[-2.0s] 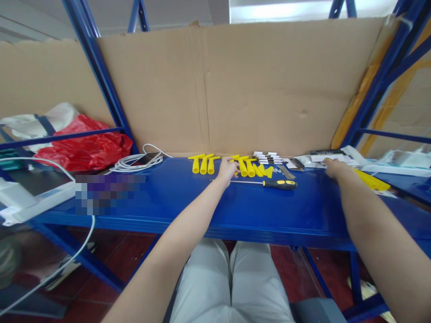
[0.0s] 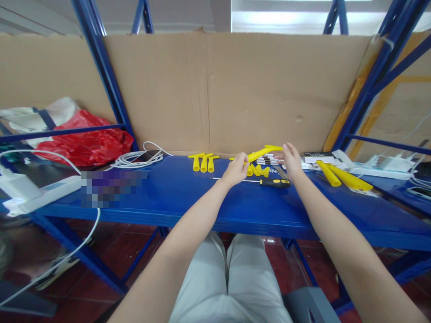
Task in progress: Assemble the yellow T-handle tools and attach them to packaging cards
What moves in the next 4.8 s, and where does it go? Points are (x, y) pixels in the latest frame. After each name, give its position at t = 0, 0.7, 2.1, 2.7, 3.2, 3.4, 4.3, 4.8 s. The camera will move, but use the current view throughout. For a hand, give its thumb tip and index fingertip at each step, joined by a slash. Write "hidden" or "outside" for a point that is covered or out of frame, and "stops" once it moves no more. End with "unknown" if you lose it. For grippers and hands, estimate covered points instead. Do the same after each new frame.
yellow T-shaped scraper handle: (259, 153) (248, 163) (227, 176) stops
metal scraper blade: hidden hidden (280, 170) (279, 169) (282, 168) (269, 157) (252, 162) (252, 162)
right hand: (281, 144)/(283, 142) (262, 157)/(263, 156) (279, 175)/(285, 173) (280, 175)/(287, 173) (280, 165)/(283, 169) (274, 163)/(274, 167) (254, 166)/(260, 172) (253, 167)/(259, 173)

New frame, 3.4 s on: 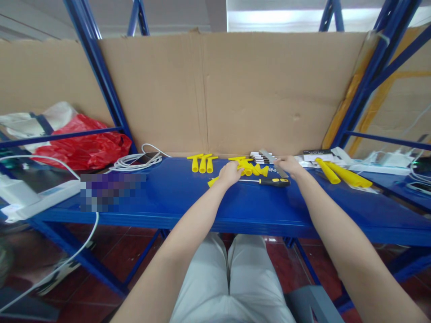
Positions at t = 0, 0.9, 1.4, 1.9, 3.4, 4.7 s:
metal scraper blade: (268, 156) (250, 161) (251, 161) (253, 164) (256, 166) (255, 171)
left hand: (242, 168)/(239, 167) (244, 170)/(243, 167) (244, 169)/(246, 159) (244, 169)/(250, 164) (248, 170)/(254, 164) (246, 173)/(251, 167)
right hand: (272, 162)/(273, 166) (253, 165)/(259, 172) (252, 167)/(258, 173) (254, 167)/(257, 170) (266, 161)/(263, 165) (266, 174)/(267, 169)

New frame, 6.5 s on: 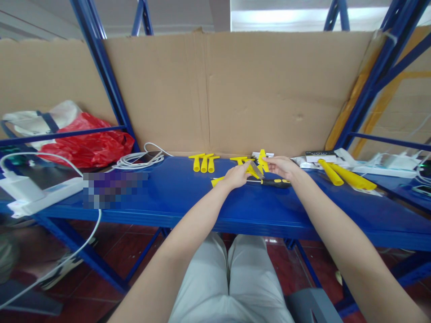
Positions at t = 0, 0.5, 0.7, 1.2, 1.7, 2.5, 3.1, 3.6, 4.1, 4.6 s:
small yellow clamp plate: (263, 161) (255, 170) (256, 171) (256, 170) (254, 166) (257, 171) (257, 172) (257, 173) stops
left hand: (249, 175)/(251, 161) (251, 175)/(252, 161) (251, 175)/(252, 161) (250, 173)/(253, 169) (248, 170)/(251, 167) (250, 173)/(255, 168) (251, 174)/(256, 170) (251, 175)/(255, 170) (252, 175)/(257, 171) (253, 177)/(258, 173)
right hand: (258, 160)/(264, 161) (250, 165)/(260, 168) (249, 166)/(259, 169) (252, 165)/(260, 166) (249, 166)/(260, 170) (280, 172)/(275, 173) (282, 171)/(280, 172) (276, 171)/(270, 171) (272, 173)/(270, 175) (266, 167)/(265, 168)

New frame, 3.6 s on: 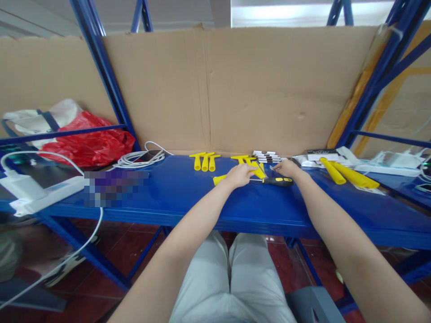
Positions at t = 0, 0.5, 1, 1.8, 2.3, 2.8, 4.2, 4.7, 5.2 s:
metal scraper blade: hidden (262, 171) (264, 172) hidden hidden hidden (238, 141) hidden hidden
small yellow clamp plate: (259, 171) (258, 172) (260, 173) (260, 173) (260, 174) (258, 167) (237, 146) (245, 163) (245, 163)
left hand: (252, 173)/(257, 169) (253, 174)/(258, 170) (254, 176)/(259, 172) (255, 175)/(260, 172) (254, 175)/(260, 173) (251, 171)/(255, 165) (245, 152)/(240, 154) (249, 168)/(249, 166) (249, 168)/(250, 166)
right hand: (277, 170)/(271, 170) (274, 172)/(271, 174) (267, 165)/(266, 166) (260, 165)/(258, 167) (258, 164)/(260, 159) (254, 164)/(256, 167) (276, 172)/(273, 173) (276, 170)/(274, 172) (261, 161)/(259, 163)

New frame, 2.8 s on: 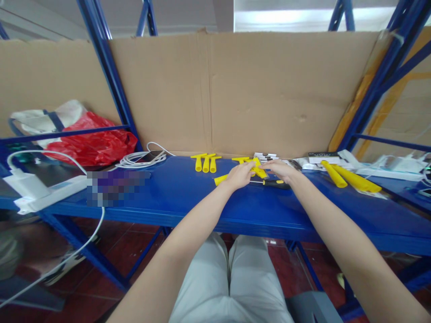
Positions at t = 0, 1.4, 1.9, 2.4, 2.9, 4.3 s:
yellow T-shaped scraper handle: (232, 176) (234, 174) (234, 184) stops
metal scraper blade: hidden (239, 143) hidden hidden hidden (248, 157)
small yellow clamp plate: (259, 169) (238, 148) (246, 165) stops
left hand: (252, 172)/(256, 167) (246, 154)/(242, 155) (250, 169)/(250, 168) stops
right hand: (255, 166)/(257, 169) (277, 174)/(274, 175) (278, 173)/(275, 174) (262, 163)/(260, 165) (255, 167)/(256, 168) (253, 166)/(256, 159)

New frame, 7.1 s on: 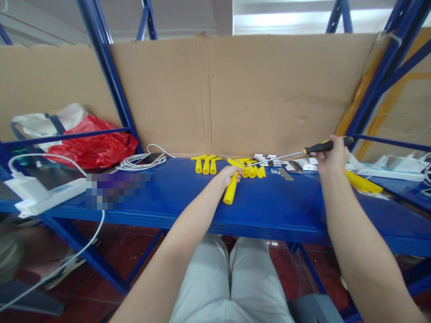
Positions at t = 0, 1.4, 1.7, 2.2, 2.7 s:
black and yellow screwdriver: (309, 150) (299, 146) (296, 146) (294, 148) hidden
right hand: (330, 139)/(334, 140) (331, 133)/(319, 138) stops

